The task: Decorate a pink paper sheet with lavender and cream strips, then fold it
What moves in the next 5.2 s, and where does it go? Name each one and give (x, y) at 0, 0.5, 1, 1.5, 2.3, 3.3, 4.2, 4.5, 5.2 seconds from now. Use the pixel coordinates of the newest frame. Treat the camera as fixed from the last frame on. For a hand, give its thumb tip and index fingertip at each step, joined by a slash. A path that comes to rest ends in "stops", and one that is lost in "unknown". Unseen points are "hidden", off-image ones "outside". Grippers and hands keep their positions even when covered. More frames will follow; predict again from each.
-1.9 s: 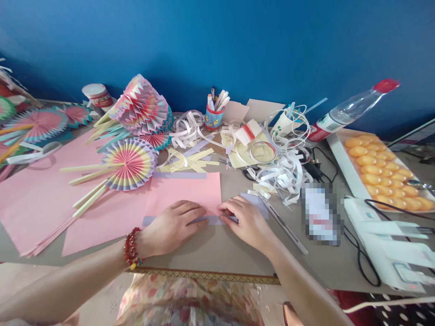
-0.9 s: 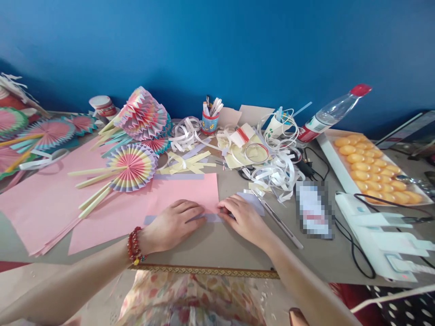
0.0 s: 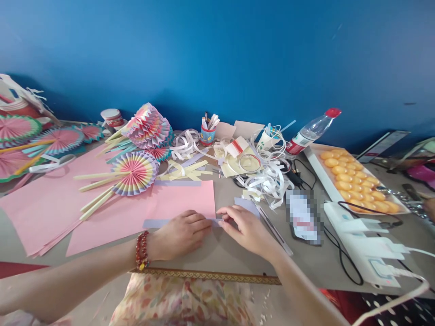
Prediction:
left hand: (204, 244)/(214, 231) (214, 219)/(213, 215) (209, 218)/(213, 220) (207, 220)/(213, 224) stops
right hand: (224, 222)/(219, 216) (223, 221)/(215, 216) (224, 222)/(218, 226) (226, 223)/(217, 226) stops

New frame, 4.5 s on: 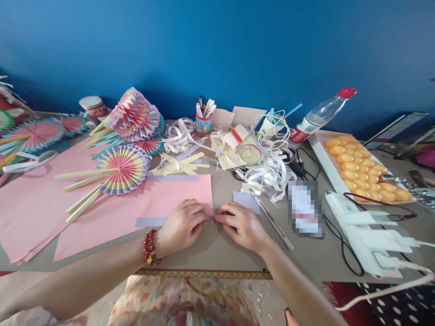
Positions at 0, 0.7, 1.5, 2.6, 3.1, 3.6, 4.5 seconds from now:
left hand: (203, 220)/(211, 223) (203, 221)/(211, 223) (204, 220)/(210, 223) (204, 220)/(213, 215) (204, 222)/(218, 213) (207, 227)/(212, 223) (204, 225)/(210, 224)
right hand: (224, 221)/(213, 220) (223, 221)/(213, 221) (223, 226)/(214, 225) (227, 225)/(215, 214) (224, 219)/(217, 211) (224, 216)/(222, 217) (227, 218)/(222, 219)

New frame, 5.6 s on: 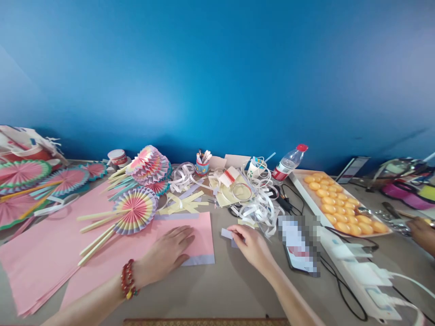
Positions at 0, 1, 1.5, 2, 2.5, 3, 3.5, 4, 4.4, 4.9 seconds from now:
small lavender paper rectangle: (235, 244) (239, 234) (239, 238) (228, 246) (233, 247) (235, 243) (234, 243) stops
left hand: (185, 252)/(196, 238) (195, 254)/(203, 247) (209, 263)/(218, 249) (224, 249)/(225, 234) (228, 262)/(226, 250) (226, 247)/(221, 252) (228, 275)/(238, 268) (234, 301)/(236, 264) (233, 305)/(235, 266) (233, 309)/(234, 266)
right hand: (235, 232)/(229, 233) (238, 249)/(239, 239) (245, 245)/(237, 242) (244, 257)/(235, 245) (247, 257)/(240, 259) (243, 253)/(240, 255) (243, 248)/(238, 249) stops

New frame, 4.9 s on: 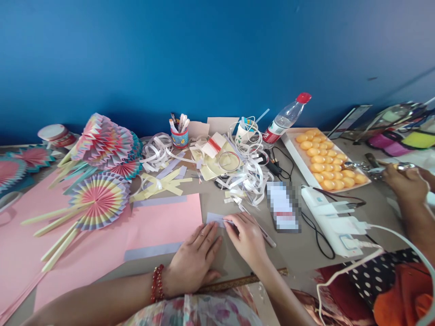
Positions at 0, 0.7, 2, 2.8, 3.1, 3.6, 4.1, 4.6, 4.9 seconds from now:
small lavender paper rectangle: (217, 220) (217, 220) (220, 221) (226, 227) (226, 225) (226, 224) (223, 211) (219, 198) (218, 198)
silver craft knife: (260, 226) (260, 226) (255, 225) (267, 242) (255, 239) (254, 249) (244, 229) (236, 214) (235, 215)
left hand: (221, 276)/(222, 238) (222, 276)/(222, 237) (217, 275)/(215, 236) (219, 227)/(220, 225) (220, 227)/(219, 225) (219, 228)/(222, 221) (223, 252)/(226, 210) (219, 239)/(221, 200) (219, 239)/(221, 201)
right hand: (228, 222)/(225, 223) (228, 222)/(225, 221) (252, 244)/(234, 235) (268, 242)/(258, 228) (265, 247)/(254, 235) (261, 251)/(248, 240) (251, 233)/(241, 223) (243, 217)/(232, 208) (245, 220)/(233, 210)

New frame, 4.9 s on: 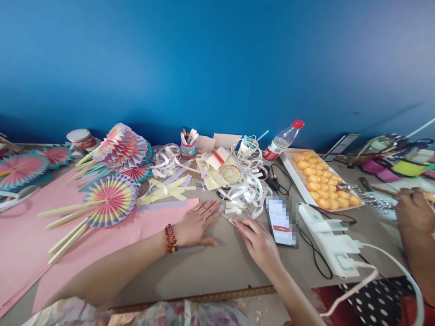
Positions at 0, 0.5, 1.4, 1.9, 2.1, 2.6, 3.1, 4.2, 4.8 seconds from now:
pink sheet with lavender borders: (169, 225) (169, 225) (169, 225) (167, 227) (168, 227) (166, 230) (166, 228) (170, 220) (172, 180)
small lavender paper rectangle: (220, 206) (219, 207) (215, 208) (215, 209) (215, 209) (212, 208) stops
silver craft knife: (235, 224) (233, 224) (230, 223) (228, 223) (228, 223) (229, 224) (228, 224) stops
left hand: (219, 247)/(223, 210) (219, 247)/(223, 209) (196, 215)/(215, 206) (196, 215)/(215, 204) (195, 214)/(215, 204) (200, 205)/(212, 193) (173, 210)/(171, 198) (165, 199)/(169, 195) (196, 206)/(205, 201)
right hand: (244, 230)/(233, 219) (239, 228)/(229, 219) (236, 227)/(228, 221) (233, 225)/(225, 221) stops

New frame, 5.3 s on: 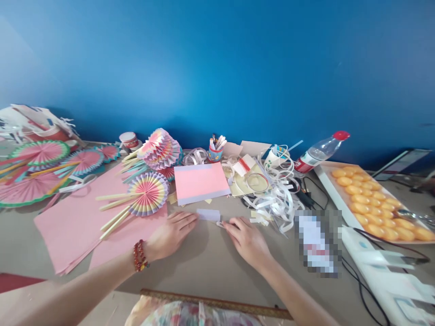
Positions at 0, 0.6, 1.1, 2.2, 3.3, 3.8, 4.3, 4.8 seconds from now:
silver craft knife: (228, 228) (225, 224) (221, 222) (217, 224) (211, 230) (269, 233) stops
left hand: (185, 230)/(201, 221) (197, 241)/(206, 219) unknown
right hand: (233, 229)/(223, 225) (230, 227)/(220, 223) (227, 227)/(218, 222) (220, 228)/(213, 224) (219, 234)/(211, 231) (240, 226)/(233, 218) (214, 222)/(209, 219) (213, 222)/(210, 219)

